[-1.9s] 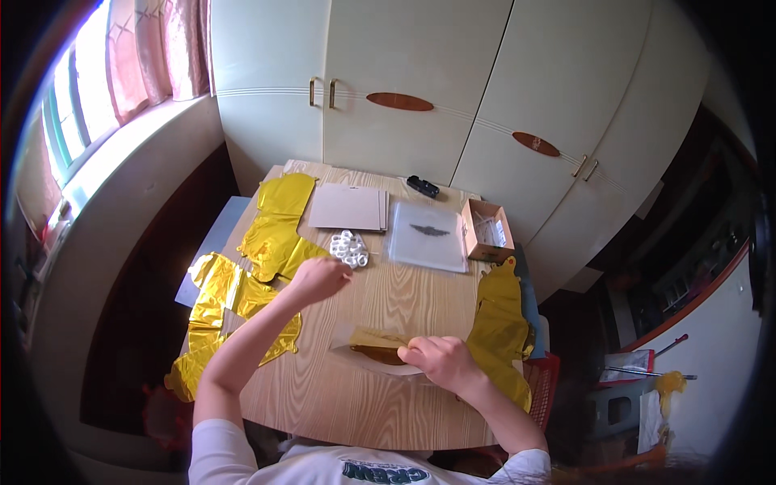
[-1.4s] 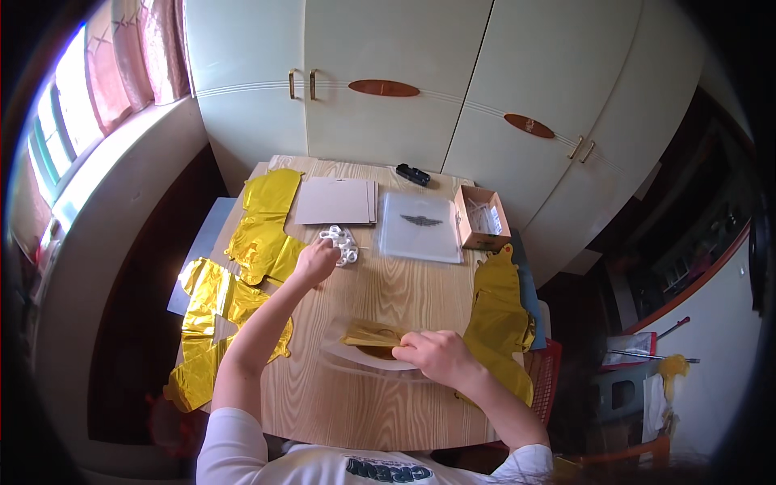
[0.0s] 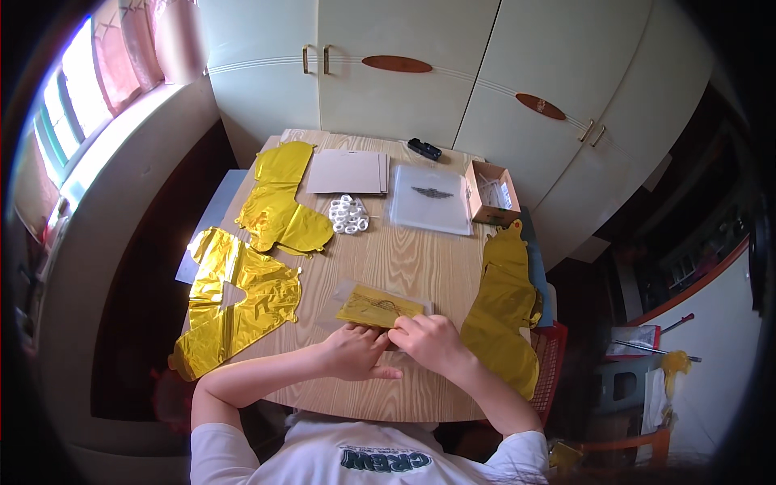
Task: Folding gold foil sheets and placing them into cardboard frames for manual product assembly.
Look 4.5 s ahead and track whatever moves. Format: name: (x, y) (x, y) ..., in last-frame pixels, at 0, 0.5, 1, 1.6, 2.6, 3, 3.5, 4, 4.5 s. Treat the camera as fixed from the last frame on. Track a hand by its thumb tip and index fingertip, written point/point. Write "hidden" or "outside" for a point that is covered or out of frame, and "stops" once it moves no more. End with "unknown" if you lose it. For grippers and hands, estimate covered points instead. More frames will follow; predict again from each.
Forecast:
clear bag with folded gold foil and cardboard backing: (381, 312) (368, 327) (363, 325) (364, 332) stops
thin clear plastic straw: hidden hidden hidden hidden (397, 229) (417, 378) (402, 381) (395, 383) (409, 378)
left hand: (395, 378)/(384, 335) (360, 340)/(366, 314) (379, 357)/(382, 313) (382, 362)/(384, 319) (380, 363)/(381, 319) (374, 379)/(384, 325) (374, 377)/(382, 326) (375, 367)/(383, 330) (376, 365)/(384, 330)
right hand: (401, 339)/(402, 338) (391, 370)/(387, 366) (400, 372)/(396, 365) (371, 207)/(374, 206) (396, 233)/(404, 237) (417, 393)/(418, 390) (404, 396)/(405, 392) (400, 400)/(400, 395) (409, 392)/(410, 388)

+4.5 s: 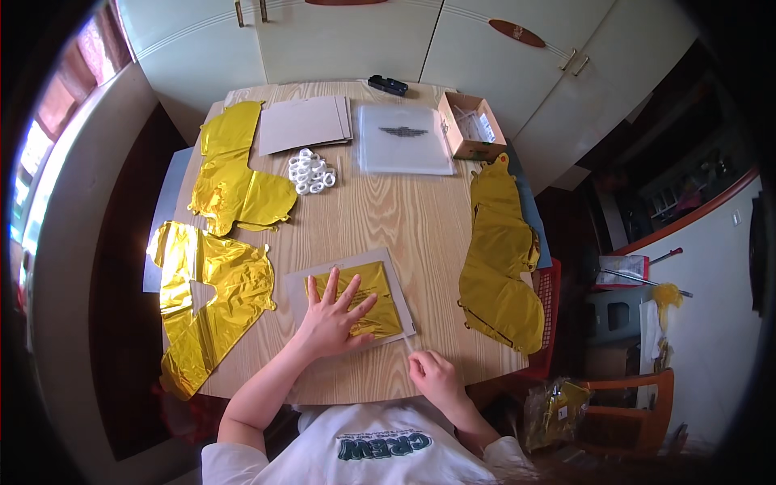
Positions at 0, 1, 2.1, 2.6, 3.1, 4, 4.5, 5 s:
left hand: (371, 338)/(373, 296) (373, 334)/(373, 293) (373, 321)/(380, 290) unknown
right hand: (412, 361)/(413, 357) (411, 336)/(402, 324) (324, 379)/(325, 374) (324, 381)/(320, 373) (327, 375)/(323, 366) (539, 314)/(534, 315) (364, 309)/(373, 267) (368, 325)/(378, 268)

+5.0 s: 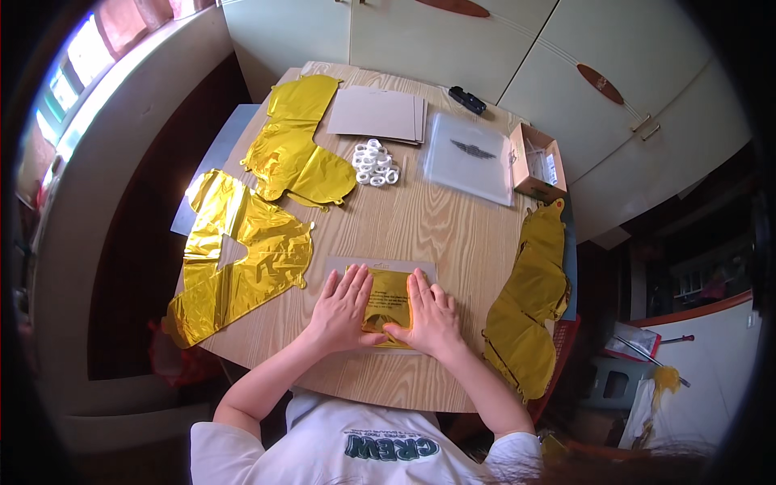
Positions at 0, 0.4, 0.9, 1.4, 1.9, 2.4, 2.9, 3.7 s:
clear bag with folded gold foil and cardboard backing: (382, 306) (382, 303) (381, 310) (381, 346) stops
left hand: (383, 337)/(365, 274) (365, 324)/(348, 269) (320, 389)/(324, 347) (319, 389)/(321, 381) (315, 379)/(314, 381) (318, 373)/(317, 377) (319, 371)/(317, 374) (316, 366)/(314, 369)
right hand: (389, 329)/(416, 276) (394, 325)/(418, 276) (432, 378)/(434, 351) (414, 417)/(429, 393) (421, 394)/(429, 397) (423, 388)/(429, 396) (422, 387)/(429, 393) (427, 379)/(433, 375)

